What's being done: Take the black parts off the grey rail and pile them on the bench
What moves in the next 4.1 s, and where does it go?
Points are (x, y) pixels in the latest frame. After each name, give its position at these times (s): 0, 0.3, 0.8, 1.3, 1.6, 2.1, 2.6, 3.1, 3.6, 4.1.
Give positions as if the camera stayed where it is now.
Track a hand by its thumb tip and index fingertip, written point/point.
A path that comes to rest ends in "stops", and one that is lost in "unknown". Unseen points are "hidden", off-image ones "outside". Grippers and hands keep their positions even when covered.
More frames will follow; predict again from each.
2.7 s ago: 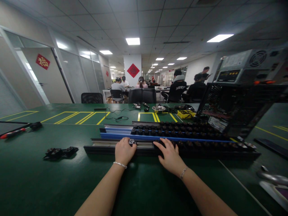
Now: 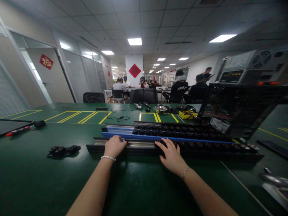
black plastic part with metal insert: (122, 140) (120, 140) (118, 141) (118, 141) (116, 141) (114, 141) (112, 141) (111, 141) (106, 140) (101, 141)
left hand: (125, 142)/(121, 141) (122, 141)/(119, 141) (120, 141)/(118, 140) (121, 141)/(118, 141) (119, 141)/(116, 141) (117, 141)/(115, 141) (115, 141)/(113, 140) (114, 141)/(110, 140) (109, 141)/(106, 140) (104, 142)/(101, 141)

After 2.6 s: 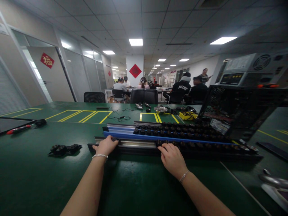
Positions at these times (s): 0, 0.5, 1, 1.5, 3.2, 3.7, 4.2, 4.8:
black plastic part with metal insert: (113, 140) (112, 140) (108, 140) (103, 140) (84, 142) (73, 145) stops
pile of black plastic parts: (65, 150) (65, 150) (65, 150) (65, 150) (65, 150) (49, 150) (53, 150) (53, 150)
left hand: (117, 140)/(114, 140) (115, 141)/(111, 140) (111, 141)/(107, 140) (106, 141)/(102, 140) (86, 142)/(83, 143) (76, 146)/(70, 145) (116, 134)/(116, 129) (160, 146)/(156, 140)

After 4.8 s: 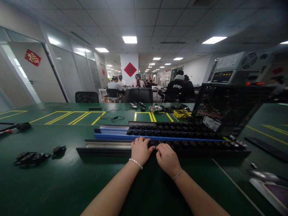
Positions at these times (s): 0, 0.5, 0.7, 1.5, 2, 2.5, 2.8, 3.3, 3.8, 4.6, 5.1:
black plastic part with metal insert: (152, 144) (149, 143) (146, 144) (141, 144) (140, 144) (139, 143) (138, 143) (137, 143) (135, 143) (132, 143) (132, 143)
left hand: (154, 147)/(150, 141) (151, 146)/(148, 141) (149, 146)/(146, 141) (142, 146)/(140, 141) (141, 146)/(139, 141) (139, 145)/(137, 141) (139, 145)/(136, 141) (139, 145)/(135, 143) (137, 145)/(134, 143) (134, 144)/(131, 143) (133, 144)/(129, 144)

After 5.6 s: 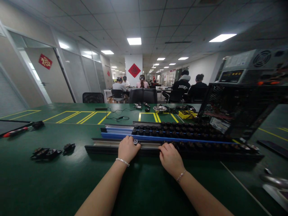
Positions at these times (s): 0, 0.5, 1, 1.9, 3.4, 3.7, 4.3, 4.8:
black plastic part with metal insert: (135, 142) (134, 142) (132, 142) (130, 142) (126, 141) (125, 141) (123, 141) (121, 141)
left hand: (137, 144)/(134, 143) (136, 143)/(132, 143) (134, 143)/(131, 142) (132, 143)/(128, 142) (128, 143)/(124, 141) (127, 142)/(124, 141) (125, 142)/(121, 141) (124, 142)/(121, 142)

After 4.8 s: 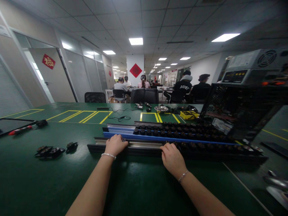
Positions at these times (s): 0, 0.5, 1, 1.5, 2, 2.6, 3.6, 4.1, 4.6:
black plastic part with metal insert: (123, 140) (121, 140) (119, 140) (116, 140) (114, 139) (112, 139) (106, 139) (102, 139) (100, 139)
left hand: (126, 142)/(122, 141) (123, 141)/(120, 141) (121, 141)/(118, 141) (118, 141)/(116, 141) (116, 141)/(113, 140) (114, 141)/(112, 141) (109, 141)/(107, 140) (105, 140)/(102, 138) (102, 140)/(99, 138)

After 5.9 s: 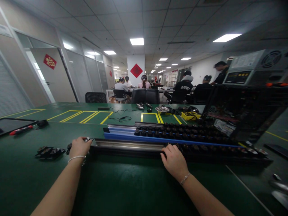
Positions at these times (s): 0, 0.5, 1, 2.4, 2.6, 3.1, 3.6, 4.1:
black plastic part with metal insert: (87, 140) (70, 148) (27, 168) stops
black plastic part with metal insert: hidden hidden hidden (158, 148) (155, 147) (152, 147) (152, 147) (149, 146)
right hand: (163, 153)/(162, 153) (163, 153)/(162, 152) (163, 152)/(162, 148) (164, 156)/(160, 145) (163, 157)/(158, 145) (163, 159)/(156, 146) (163, 158)/(158, 146) (162, 158)/(158, 147)

